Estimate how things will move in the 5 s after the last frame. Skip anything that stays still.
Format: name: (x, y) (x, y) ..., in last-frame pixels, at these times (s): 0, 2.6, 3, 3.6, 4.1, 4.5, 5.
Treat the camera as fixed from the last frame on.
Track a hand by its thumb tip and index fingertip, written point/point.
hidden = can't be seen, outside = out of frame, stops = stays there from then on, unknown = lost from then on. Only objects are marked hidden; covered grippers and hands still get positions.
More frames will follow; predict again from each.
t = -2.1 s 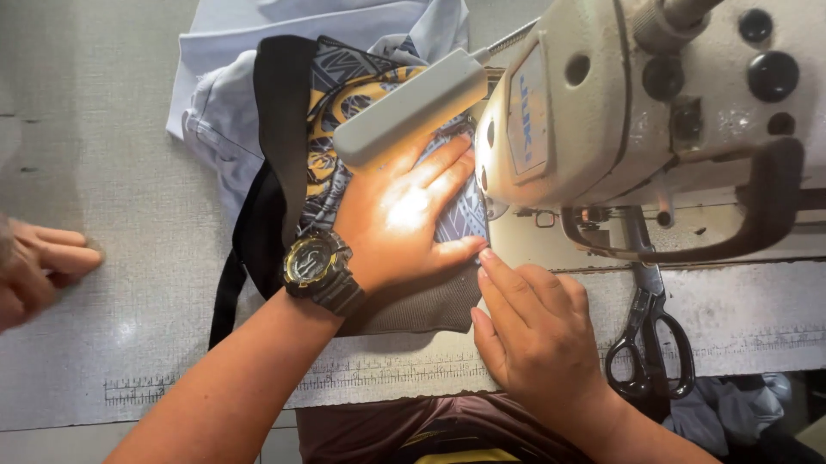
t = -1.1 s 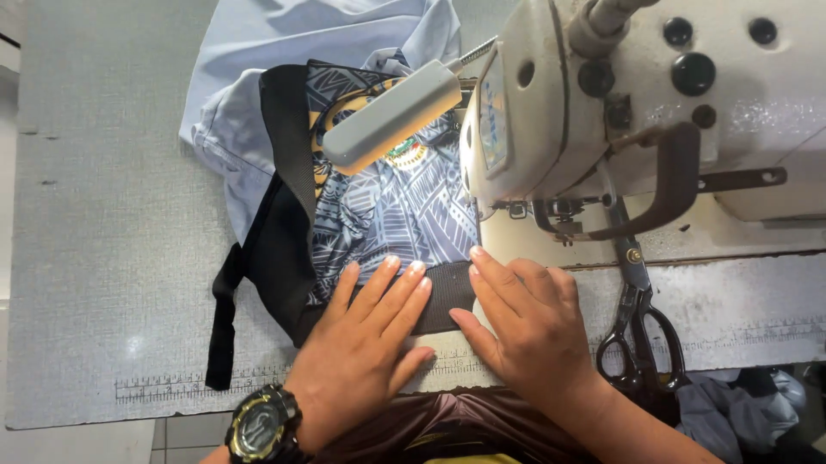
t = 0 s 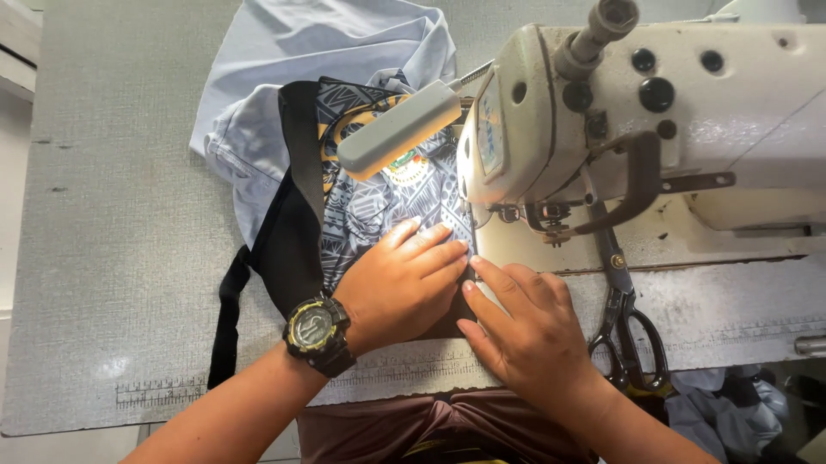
light blue shirt with patterned panel and black trim: (336, 193) (349, 191) (340, 188) (343, 179) (343, 166) stops
left hand: (453, 276)/(460, 268) (454, 301)/(473, 288) (445, 294)/(457, 294) (464, 287)/(477, 273) (459, 291)/(479, 268) stops

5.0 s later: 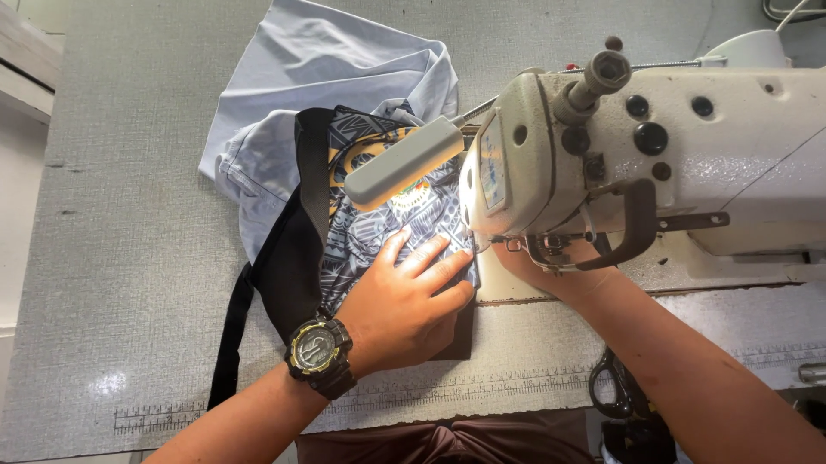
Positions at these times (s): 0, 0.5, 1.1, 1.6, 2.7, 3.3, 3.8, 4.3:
light blue shirt with patterned panel and black trim: (338, 187) (336, 186) (340, 193) (336, 187) (334, 182) (332, 164) stops
left hand: (456, 314)/(471, 290) (455, 310)/(470, 286) (449, 314)/(464, 297) (449, 316)/(465, 289) (445, 304)/(458, 287) (450, 272)/(463, 246) (455, 265)/(464, 240) (454, 263)/(465, 237)
right hand: (510, 240)/(512, 243) (530, 255)/(528, 255) (811, 299)/outside (825, 304)/outside (496, 310)/(475, 287) (495, 269)/(472, 245) (496, 269)/(463, 238) (490, 269)/(458, 235)

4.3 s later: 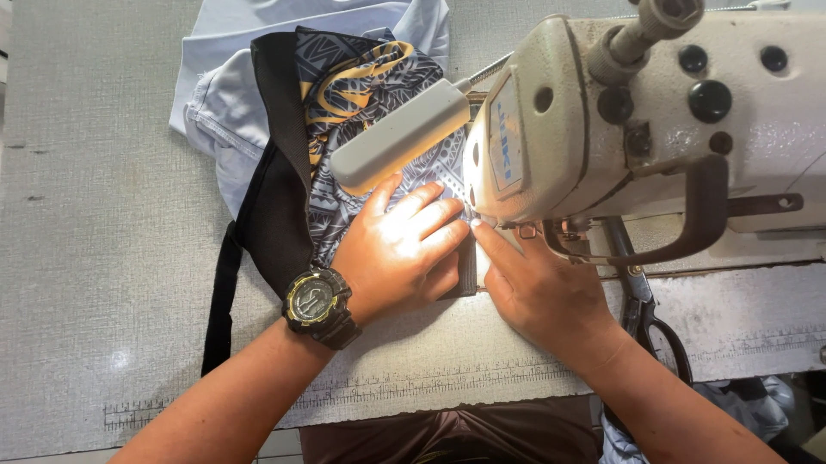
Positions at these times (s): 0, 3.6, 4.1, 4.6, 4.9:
light blue shirt with patterned panel and black trim: (320, 139) (312, 134) (322, 133) (274, 340) (270, 326)
left hand: (456, 252)/(468, 225) (478, 264)/(463, 186) (383, 235)/(356, 170) (441, 331)/(410, 331) (459, 269)/(456, 253)

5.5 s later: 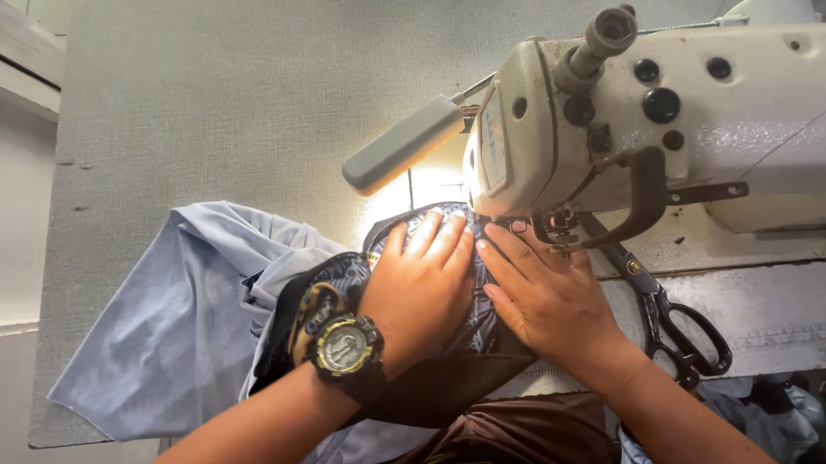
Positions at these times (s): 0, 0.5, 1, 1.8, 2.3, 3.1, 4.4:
left hand: (469, 274)/(470, 230) (461, 278)/(477, 239) (463, 275)/(474, 246) (461, 271)/(463, 241) (478, 411)/(468, 415) (460, 301)/(444, 230) (470, 325)/(480, 276)
right hand: (488, 281)/(482, 249) (484, 281)/(480, 253) (486, 280)/(481, 253) (482, 272)/(477, 243) (525, 360)/(488, 325) (528, 365)/(519, 363) (525, 375)/(528, 365)

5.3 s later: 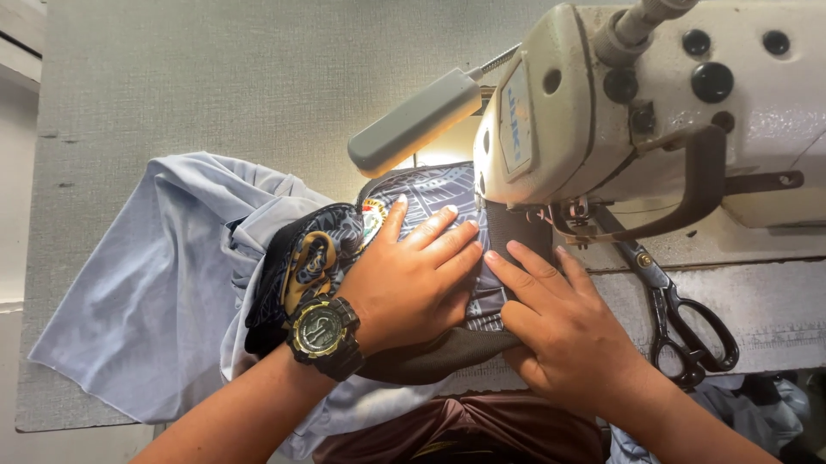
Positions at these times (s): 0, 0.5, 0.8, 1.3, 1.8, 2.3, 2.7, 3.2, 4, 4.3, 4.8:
light blue shirt with patterned panel and black trim: (284, 284) (278, 249) (257, 240) (279, 269) (288, 269) (287, 275) (286, 275) (287, 265) (292, 226) (292, 215) (286, 224)
left hand: (469, 289)/(477, 252) (457, 250)/(463, 217) (444, 247)/(449, 220) (495, 409)/(484, 406) (474, 282)/(482, 250) (473, 297)/(476, 268) (471, 303)/(476, 262) (472, 303)/(475, 251) (478, 261)/(475, 213) (478, 246)/(471, 198) (476, 264)/(466, 219)
right hand: (522, 338)/(527, 336) (523, 313)/(517, 296) (525, 313)/(511, 294) (501, 331)/(489, 311) (533, 353)/(496, 337) (534, 354)/(521, 351) (535, 355)/(522, 351) (537, 348)/(520, 341) (546, 307)/(523, 293) (549, 294)/(526, 279) (543, 293)/(509, 273)

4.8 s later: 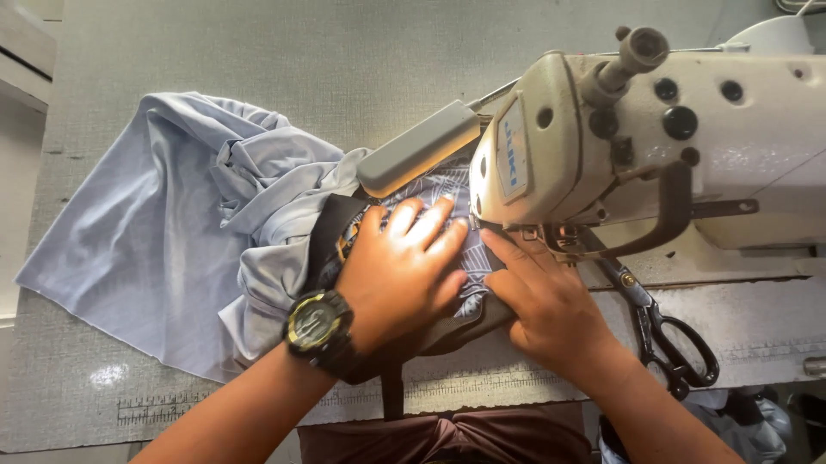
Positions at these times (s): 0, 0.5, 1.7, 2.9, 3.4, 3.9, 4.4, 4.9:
light blue shirt with patterned panel and black trim: (287, 242) (307, 271) (300, 273) (303, 257) (304, 255) (304, 262) (300, 246) (293, 221)
left hand: (470, 283)/(460, 239) outside/(481, 457) (481, 329)/(484, 285) (466, 342)/(475, 288) (479, 356)/(486, 293) (478, 349)/(484, 296) (469, 330)/(480, 281) (459, 336)/(462, 272)
right hand: (533, 311)/(501, 292) (501, 368)/(485, 354) (535, 399)/(531, 387) (536, 368)/(542, 373) (526, 371)/(528, 368) (535, 368)/(540, 370) (524, 351)/(527, 349) (522, 330)/(519, 320)

